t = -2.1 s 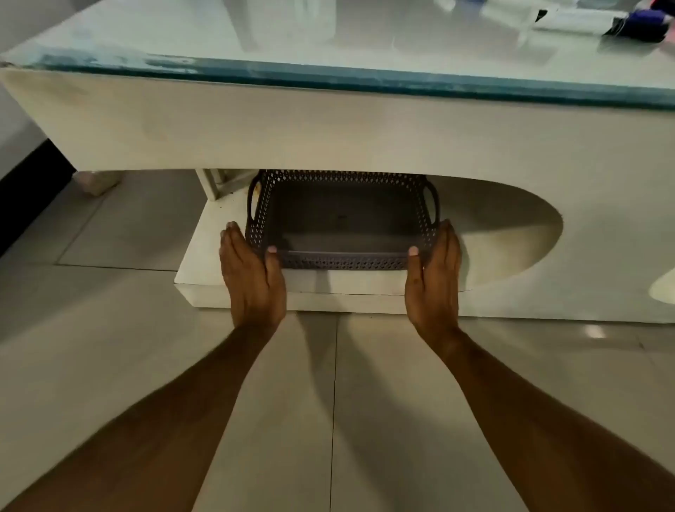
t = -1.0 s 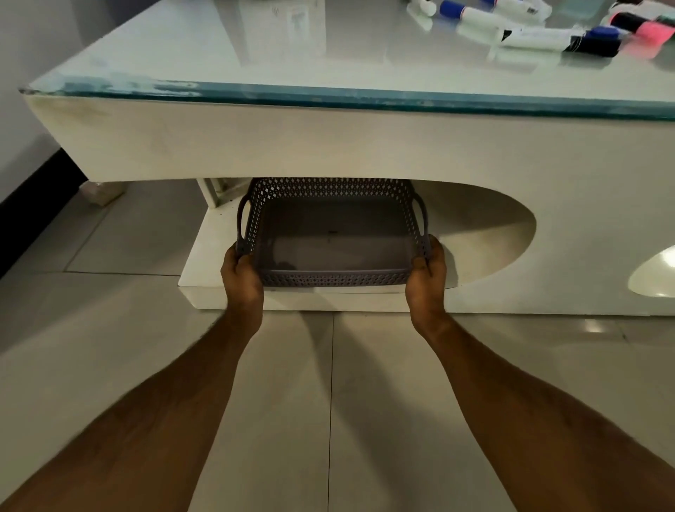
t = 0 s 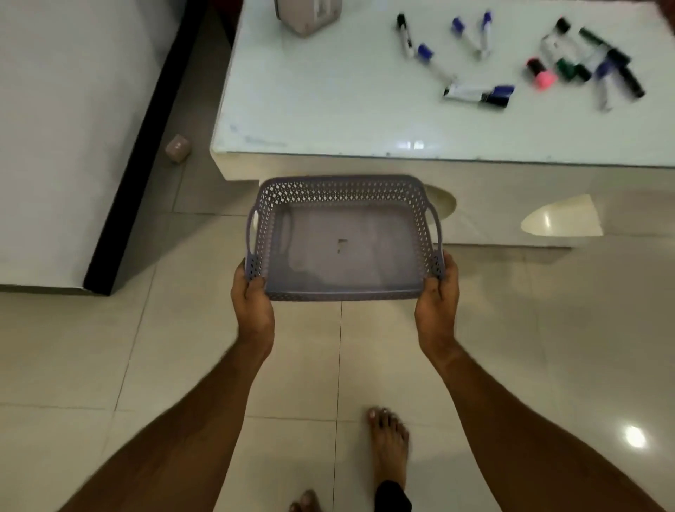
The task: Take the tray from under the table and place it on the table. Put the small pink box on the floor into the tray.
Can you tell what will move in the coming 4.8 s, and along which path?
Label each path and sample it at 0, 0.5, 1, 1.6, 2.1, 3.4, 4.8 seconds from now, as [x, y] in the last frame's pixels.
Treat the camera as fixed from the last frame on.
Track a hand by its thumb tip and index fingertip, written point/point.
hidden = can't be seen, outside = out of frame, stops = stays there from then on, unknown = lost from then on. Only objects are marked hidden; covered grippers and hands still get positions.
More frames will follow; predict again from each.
gray perforated plastic tray: [343, 241] [344, 110] [342, 89] [338, 88] [341, 65] stops
small pink box: [177, 149] [177, 149] [177, 149] [177, 149] [177, 149] [177, 149] [150, 49]
left hand: [261, 283]/[261, 260] [249, 158]/[248, 125] [265, 124]/[263, 104] [267, 123]/[259, 103] [233, 74]/[216, 64] [124, 97]/[109, 97] [133, 44]/[128, 38]
right hand: [428, 272]/[431, 253] [449, 153]/[456, 128] [425, 106]/[429, 93] [416, 117]/[425, 97] [405, 69]/[428, 52] [148, 84]/[162, 72] [158, 46]/[167, 42]

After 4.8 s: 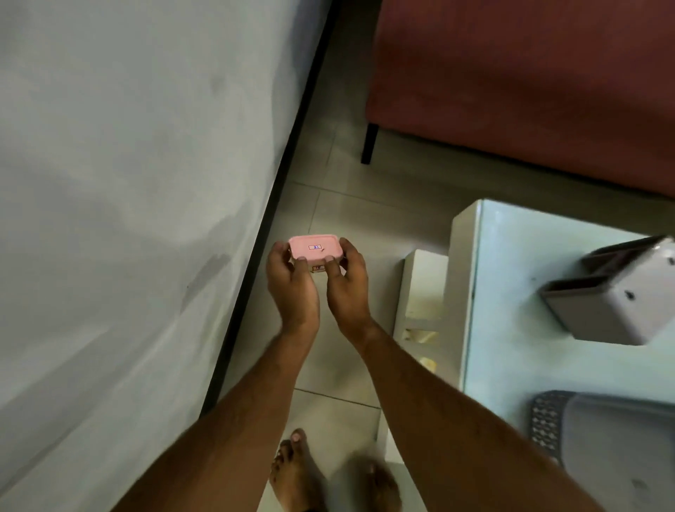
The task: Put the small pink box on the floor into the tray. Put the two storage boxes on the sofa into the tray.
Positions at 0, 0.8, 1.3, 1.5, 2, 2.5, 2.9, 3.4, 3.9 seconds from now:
small pink box: [315, 251] [663, 416] [600, 428] [599, 425] [591, 429] stops
left hand: [300, 259]/[290, 242] [656, 440]/[620, 395] [603, 455]/[570, 406] [587, 449]/[565, 403] outside/[631, 398] [470, 206]/[449, 124] outside outside outside
right hand: [332, 259]/[340, 240] outside [622, 446]/[627, 418] [628, 445]/[630, 418] outside [658, 238]/outside outside outside outside

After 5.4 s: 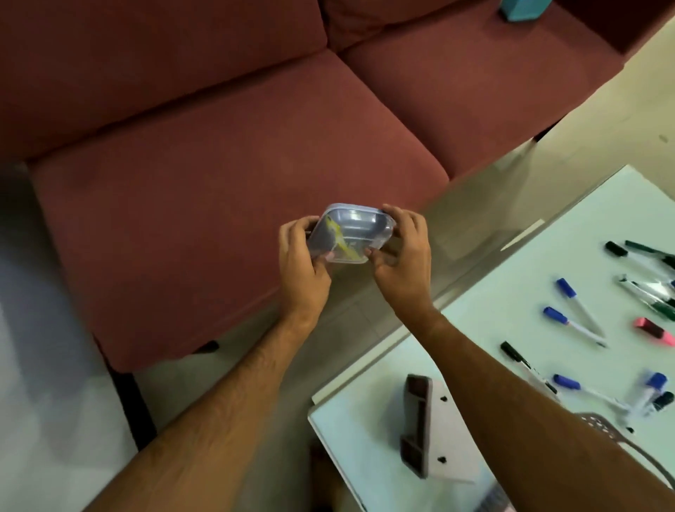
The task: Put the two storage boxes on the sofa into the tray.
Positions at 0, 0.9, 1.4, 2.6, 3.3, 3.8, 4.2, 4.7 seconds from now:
clear square box with slate-blue lid: [350, 233] outside outside [563, 508] outside outside hidden hidden
left hand: [320, 259]/[316, 224] outside outside outside/[525, 498] outside/[539, 503] outside/[384, 505] [246, 483]/[196, 422] [217, 148]/[177, 95]
right hand: [371, 255]/[385, 209] [593, 508]/[598, 488] [600, 501]/[598, 479] [568, 490]/[564, 466] [597, 502]/[603, 465] outside/[509, 447] [403, 440]/[429, 358] [363, 153]/[399, 127]

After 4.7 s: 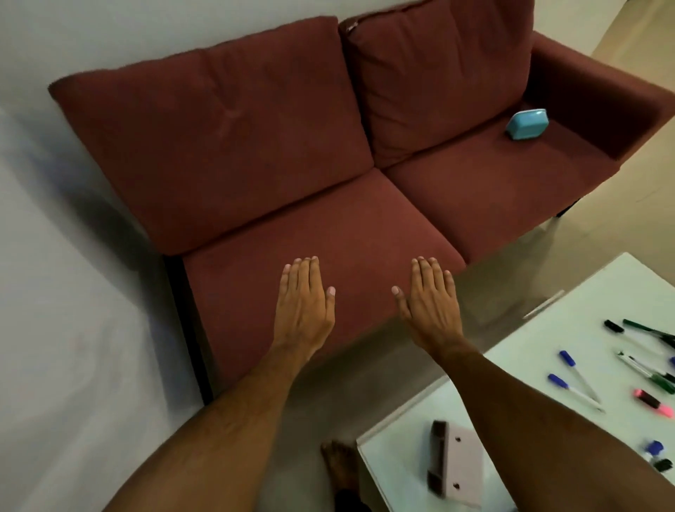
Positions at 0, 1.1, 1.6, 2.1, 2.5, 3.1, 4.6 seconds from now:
turquoise box with white lid: [527, 123] [527, 123] [527, 123] [527, 123] [526, 123] [507, 130] [430, 257]
left hand: [328, 288]/[309, 261] [405, 126]/[395, 114] [476, 124]/[466, 113] [510, 121]/[499, 115] [510, 118]/[500, 126] [493, 131]/[487, 128] [413, 258]/[412, 242]
right hand: [398, 287]/[419, 266] [445, 142]/[463, 143] [502, 124]/[512, 124] [529, 117]/[546, 114] [534, 117]/[545, 116] [527, 127]/[524, 129] [443, 272]/[454, 266]

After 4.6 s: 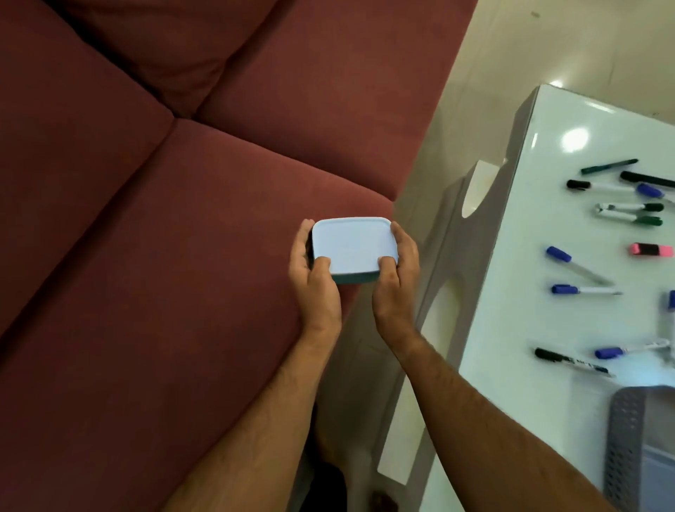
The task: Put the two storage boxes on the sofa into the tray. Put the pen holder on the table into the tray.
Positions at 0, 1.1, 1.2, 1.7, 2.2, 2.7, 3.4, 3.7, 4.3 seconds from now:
turquoise box with white lid: [354, 248] outside outside outside outside outside outside stops
left hand: [322, 253]/[306, 224] outside/[674, 361] outside outside outside/[669, 394] [669, 441]/[665, 397] outside [640, 409]/[616, 373] outside
right hand: [382, 249]/[389, 225] outside outside outside outside outside outside outside [568, 449]/[536, 410]

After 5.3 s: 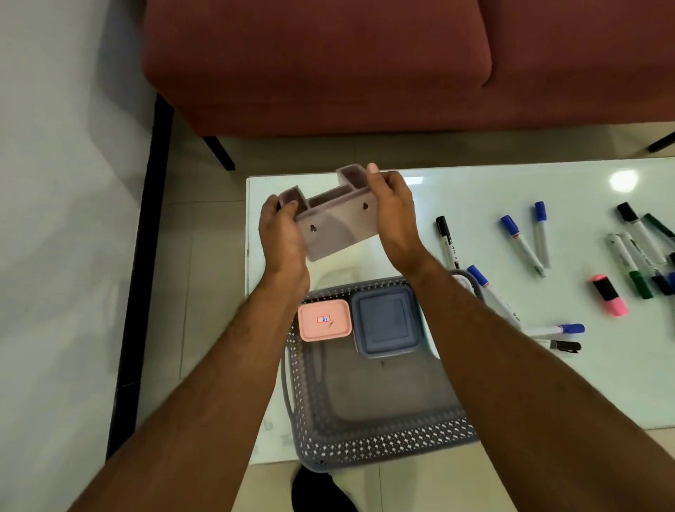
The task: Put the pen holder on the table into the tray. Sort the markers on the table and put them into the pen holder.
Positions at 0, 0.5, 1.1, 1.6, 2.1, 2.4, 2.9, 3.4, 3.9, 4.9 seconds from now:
dusty pink pen holder: [335, 214] [371, 313] [404, 405] [405, 406] [407, 409] [413, 401] stops
slim black-capped marker: [447, 242] [447, 242] [447, 242] [447, 242] [447, 242] [447, 242] [456, 236] [465, 230] [475, 223] [487, 224]
blue-capped white marker: [494, 295] [494, 295] [494, 295] [494, 295] [494, 295] [494, 295] [494, 295] [494, 295] [494, 295] [498, 228]
blue-capped white marker: [542, 233] [542, 233] [542, 233] [542, 233] [542, 233] [542, 233] [542, 233] [542, 233] [560, 215] [575, 224]
blue-capped white marker: [522, 245] [522, 245] [522, 245] [522, 245] [522, 245] [522, 245] [522, 245] [522, 245] [522, 245] [563, 227]
left hand: [294, 211]/[301, 203] [327, 334]/[308, 288] [371, 440]/[349, 385] [373, 437]/[366, 388] [378, 425]/[350, 382] [388, 405]/[355, 378] [524, 232]/[514, 221] [464, 239]/[454, 228] [486, 237]/[469, 235] [502, 233]/[493, 225]
right hand: [371, 172]/[362, 182] [417, 304]/[422, 270] [448, 402]/[448, 372] [441, 401]/[442, 368] [445, 388]/[453, 366] [501, 380]/[502, 365] [612, 250]/[597, 250] [548, 223]/[556, 224] [561, 223]/[562, 221] [557, 234]/[558, 227]

